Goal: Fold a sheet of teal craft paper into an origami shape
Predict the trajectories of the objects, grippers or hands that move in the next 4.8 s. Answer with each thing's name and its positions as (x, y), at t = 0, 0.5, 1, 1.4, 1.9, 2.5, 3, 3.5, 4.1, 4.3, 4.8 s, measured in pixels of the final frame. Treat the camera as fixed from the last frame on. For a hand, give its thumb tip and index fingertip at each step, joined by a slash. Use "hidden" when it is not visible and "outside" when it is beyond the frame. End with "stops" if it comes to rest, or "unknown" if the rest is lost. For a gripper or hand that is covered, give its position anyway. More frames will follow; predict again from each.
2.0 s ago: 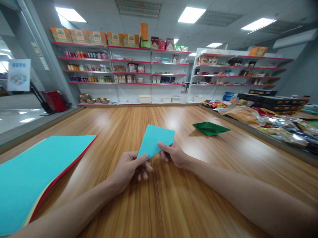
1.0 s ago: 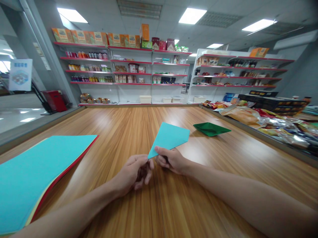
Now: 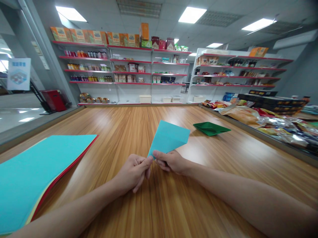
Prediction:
folded teal paper: (168, 137) (170, 138) (168, 137) (169, 139) (165, 137) (151, 133) (158, 136) (155, 134) (156, 135) (148, 146) (146, 159)
left hand: (155, 155)/(147, 178) (150, 151)/(147, 183) (156, 156)/(149, 186) (156, 159)/(150, 187) (156, 156)/(155, 183) (147, 152)/(149, 175) (148, 152)/(146, 176) (136, 140)/(137, 158) (135, 137)/(141, 145) (135, 139)/(139, 141) (133, 142)/(136, 138)
right hand: (154, 151)/(165, 165) (154, 151)/(163, 172) (155, 151)/(160, 169) (153, 153)/(160, 169) (156, 148)/(164, 162) (175, 128)/(180, 140) (169, 134)/(172, 146) (163, 138)/(171, 151) (161, 146)/(164, 158) (156, 157)/(159, 160) (161, 143)/(157, 145)

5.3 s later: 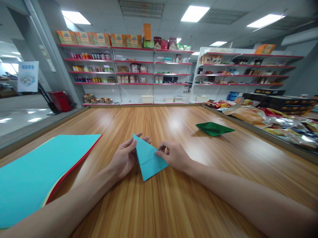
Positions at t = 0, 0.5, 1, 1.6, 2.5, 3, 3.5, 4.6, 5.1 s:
folded teal paper: (149, 159) (150, 161) (145, 166) (145, 168) (154, 194) (152, 196) (153, 201) (155, 185) (154, 186)
left hand: (138, 140)/(142, 134) (138, 141)/(142, 134) (137, 139)/(144, 138) (141, 145)/(145, 149) (155, 167)/(154, 172) (154, 166)/(153, 173) (156, 172)/(148, 177) (152, 176)/(156, 172) (152, 176)/(152, 174)
right hand: (156, 153)/(159, 152) (156, 155)/(161, 155) (152, 162)/(160, 161) (162, 154)/(167, 156) (156, 172)/(160, 173) (154, 165)/(162, 172) (152, 160)/(156, 163) (156, 169)/(154, 167) (157, 177)/(154, 170)

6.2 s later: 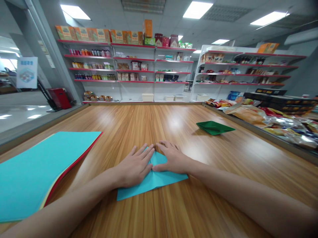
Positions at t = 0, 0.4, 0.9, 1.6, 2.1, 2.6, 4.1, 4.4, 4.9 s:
folded teal paper: (154, 176) (154, 178) (153, 179) (151, 177) (153, 174) (152, 174) (156, 179) (149, 171) (159, 153)
right hand: (153, 169)/(156, 145) (153, 171)/(155, 142) (151, 176)/(153, 143) (157, 199)/(151, 147) (154, 159)/(156, 143) (153, 161)/(154, 146) (156, 154)/(157, 158) (164, 143)/(164, 148) (160, 142)/(156, 142)

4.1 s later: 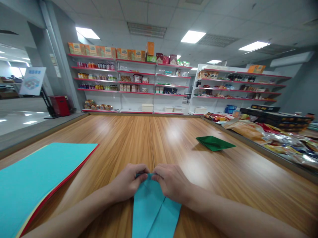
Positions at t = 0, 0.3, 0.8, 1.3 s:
folded teal paper: (153, 208) (146, 196) (158, 175) (157, 188)
left hand: (149, 175)/(151, 180) (139, 165)/(139, 173) (144, 167)/(144, 167) (146, 185)/(143, 190)
right hand: (155, 176)/(156, 180) (163, 162)/(163, 167) (159, 162)/(155, 161) (156, 181)/(151, 171)

